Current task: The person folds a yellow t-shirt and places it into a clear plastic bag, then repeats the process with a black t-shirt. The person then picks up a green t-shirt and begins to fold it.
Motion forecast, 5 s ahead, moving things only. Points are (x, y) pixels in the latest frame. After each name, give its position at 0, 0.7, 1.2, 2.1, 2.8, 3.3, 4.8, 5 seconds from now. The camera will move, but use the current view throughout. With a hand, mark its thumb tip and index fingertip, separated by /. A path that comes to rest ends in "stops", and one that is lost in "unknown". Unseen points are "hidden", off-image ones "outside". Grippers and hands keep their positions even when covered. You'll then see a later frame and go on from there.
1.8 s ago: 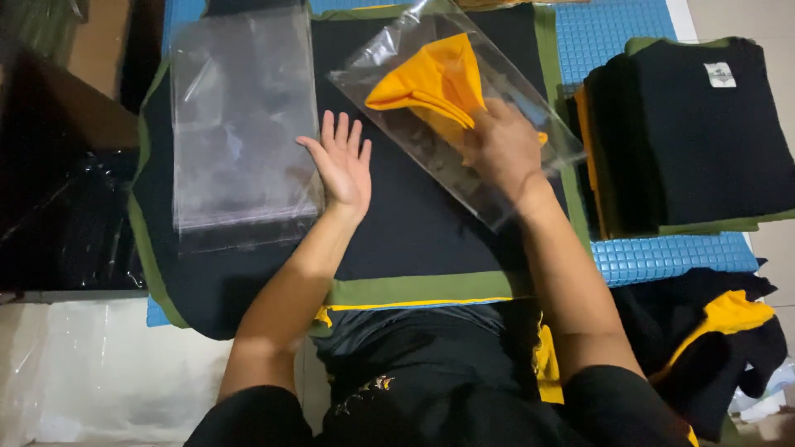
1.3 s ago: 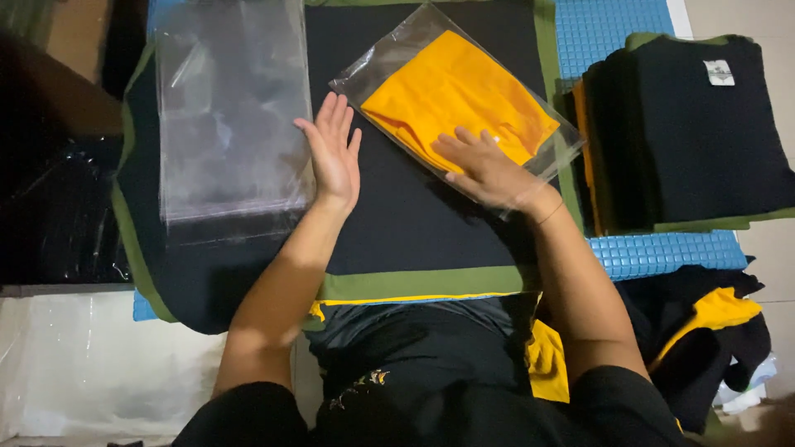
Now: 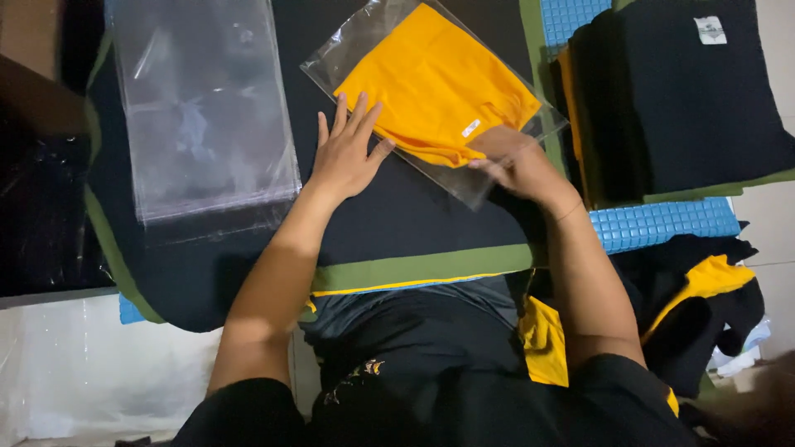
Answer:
folded yellow t-shirt: (435, 87) (432, 98) (434, 88) (414, 87) (408, 68) (400, 56) (386, 85) (386, 85)
clear plastic bag: (435, 97) (434, 98) (432, 90) (417, 95) (412, 84) (412, 85) (392, 117) (392, 117)
left hand: (395, 137)/(381, 106) (408, 158)/(402, 111) (402, 147)/(390, 104) (385, 153)/(363, 122) (396, 202)/(405, 172) (397, 200)/(405, 171) (378, 58)/(366, 24) (379, 59)/(367, 25)
right hand: (466, 158)/(466, 151) (440, 142)/(440, 92) (403, 137)/(406, 80) (405, 171)/(406, 115) (420, 144)/(416, 119) (420, 144)/(418, 112) (385, 50)/(387, 12) (385, 51)/(388, 16)

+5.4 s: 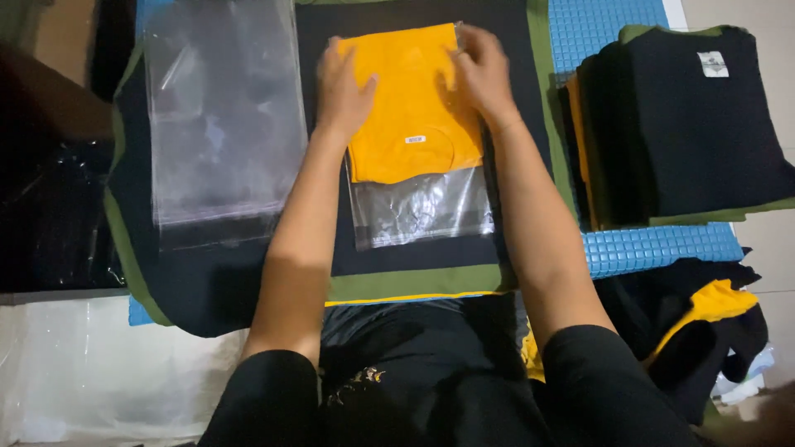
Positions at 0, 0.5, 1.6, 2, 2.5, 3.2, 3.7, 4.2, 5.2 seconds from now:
folded yellow t-shirt: (409, 103) (410, 89) (478, 64) (477, 65) (484, 62) (504, 55) stops
clear plastic bag: (412, 135) (417, 122) (479, 92) (480, 92) (489, 91) (526, 71) stops
folded black t-shirt: (706, 119) (706, 119) (706, 119) (706, 119) (706, 119) (706, 119) (701, 128) (677, 134) (527, 128)
left hand: (374, 75)/(359, 46) (360, 90)/(346, 79) (427, 108)/(431, 81) (424, 108)/(421, 70) (435, 112)/(433, 78) (434, 105)/(432, 74) (647, 177)/(647, 167) (652, 134)/(612, 119) (495, 132)/(465, 90)
right hand: (453, 49)/(460, 27) (471, 75)/(475, 78) (538, 60)/(544, 48) (541, 58)/(555, 48) (555, 70)/(548, 78) (618, 85)/(630, 60) (758, 204)/(764, 162) (791, 172)/(794, 162) (614, 115)/(627, 108)

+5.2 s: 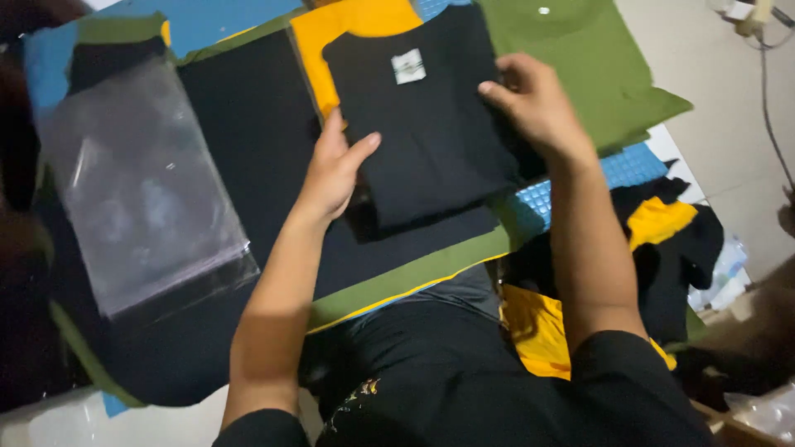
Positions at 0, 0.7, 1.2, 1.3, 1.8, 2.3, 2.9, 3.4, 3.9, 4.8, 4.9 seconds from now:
folded black t-shirt: (425, 117) (340, 185) (345, 194) (347, 191) (343, 193) (326, 156) (336, 182) (326, 172) (323, 171) (321, 149) (325, 139)
left hand: (375, 137)/(342, 104) (285, 235)/(279, 235) (321, 123)/(328, 99) (323, 120)/(331, 103) (313, 127)/(309, 115) (244, 209)/(235, 186) (275, 152)/(250, 138) (236, 141)/(229, 148) (254, 151)/(217, 136) (267, 168)/(234, 118) (268, 161)/(264, 147)
right hand: (481, 86)/(492, 76) (367, 138)/(366, 122) (369, 247)/(391, 230) (390, 230)/(405, 210) (393, 213)/(391, 209) (325, 74)/(311, 54) (323, 111)/(362, 102) (317, 95)/(319, 76) (320, 138)/(359, 128) (332, 120)/(345, 102) (335, 107)/(345, 85)

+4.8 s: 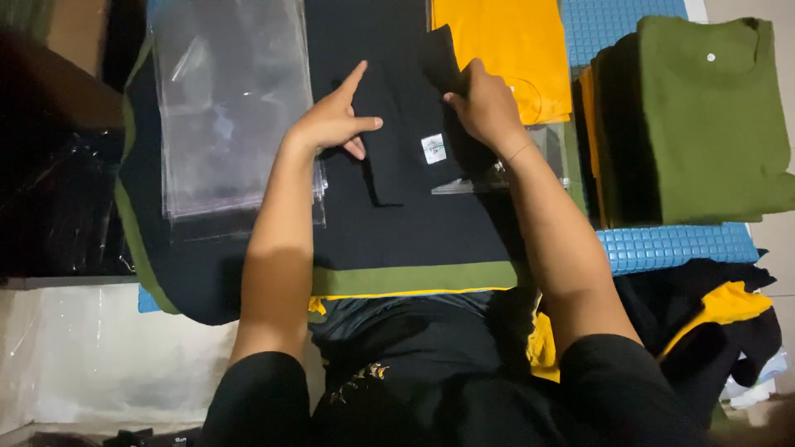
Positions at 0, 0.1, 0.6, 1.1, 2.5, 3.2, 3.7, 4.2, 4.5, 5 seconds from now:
folded black t-shirt: (419, 122) (427, 114) (428, 107) (448, 95) (434, 92) (439, 86) (470, 56) (405, 122) (412, 102) (408, 98)
clear plastic bag: (236, 112) (236, 112) (236, 112) (236, 112) (240, 114) (287, 54) (327, 56) (319, 48) (312, 47) (333, 36)
left hand: (380, 124)/(361, 63) (383, 118)/(380, 101) (376, 145)/(389, 103) (390, 107)/(404, 92) (256, 213)/(249, 193) (332, 81)/(311, 85) (344, 131)/(320, 98) (332, 102)/(320, 80) (337, 91)/(343, 75) (341, 83)/(352, 67)
right hand: (447, 96)/(467, 84) (456, 85)/(478, 66) (451, 99)/(467, 69) (496, 81)/(488, 80) (429, 127)/(450, 107) (433, 111)/(451, 102) (475, 72)/(487, 71) (436, 134)/(459, 131) (443, 122)/(461, 117) (433, 118)/(450, 114)

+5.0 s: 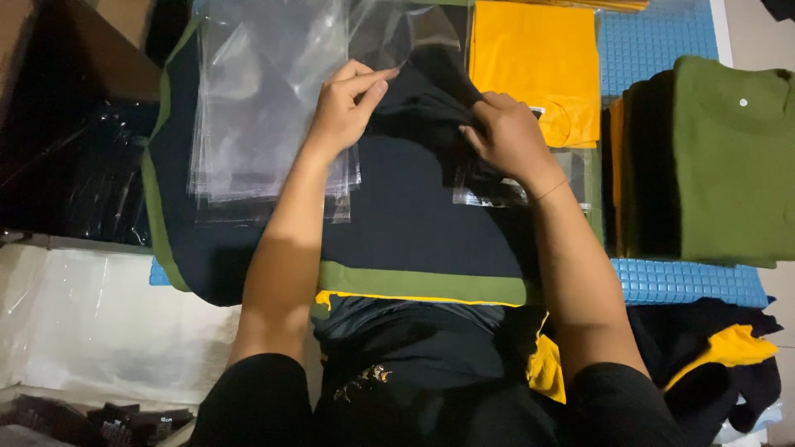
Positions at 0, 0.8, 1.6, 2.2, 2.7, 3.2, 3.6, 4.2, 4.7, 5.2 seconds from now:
folded black t-shirt: (442, 106) (436, 94) (448, 76) (437, 89) (447, 91) (433, 88) (442, 103) (471, 91) (456, 92) (461, 95)
clear plastic bag: (379, 37) (384, 39) (373, 35) (417, 44) (436, 65) (412, 82) (447, 78) (483, 85) (469, 92) (477, 102)
left hand: (382, 83)/(394, 69) (412, 89)/(419, 69) (389, 80)/(394, 55) (434, 109)/(445, 89) (349, 140)/(383, 115) (387, 86)/(425, 81) (417, 94)/(415, 89) (425, 107)/(426, 63) (438, 121)/(415, 58) (436, 125)/(436, 69)
right hand: (465, 129)/(482, 126) (450, 127)/(452, 114) (459, 116)/(463, 109) (458, 116)/(461, 109) (477, 112)/(485, 95) (449, 119)/(462, 108) (471, 123)/(484, 108) (490, 87)/(487, 108) (471, 97)/(457, 103) (472, 102)/(493, 123)

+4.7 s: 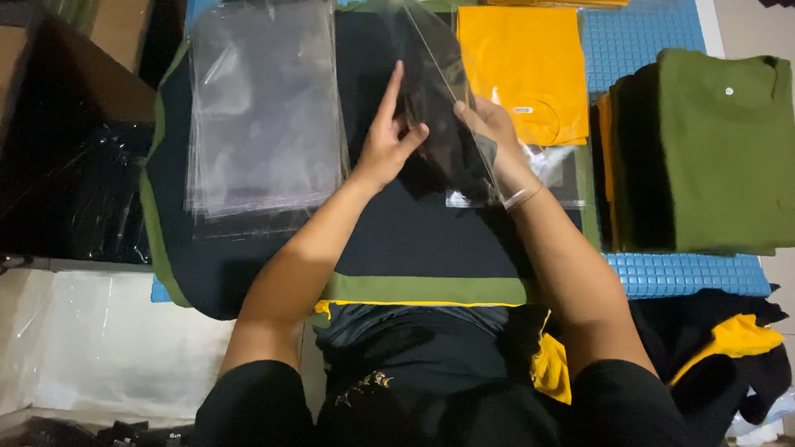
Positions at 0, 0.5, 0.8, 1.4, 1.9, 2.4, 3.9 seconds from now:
folded black t-shirt: (441, 97) (447, 100) (444, 100) (424, 90) (417, 89) (436, 101) (457, 125)
clear plastic bag: (453, 97) (461, 107) (459, 110) (452, 124) (473, 116) (468, 122) (456, 136)
left hand: (425, 127)/(399, 66) (422, 131)/(420, 76) (370, 100)/(391, 68) (390, 115)/(428, 106) (357, 113)/(425, 104) (346, 83)/(356, 72) (407, 139)/(398, 94)
right hand: (455, 102)/(444, 107) (458, 106)/(480, 126) (458, 112)/(462, 114) (459, 138)/(467, 126) (460, 134)/(461, 126) (463, 119)/(480, 129) (425, 177)/(433, 103)

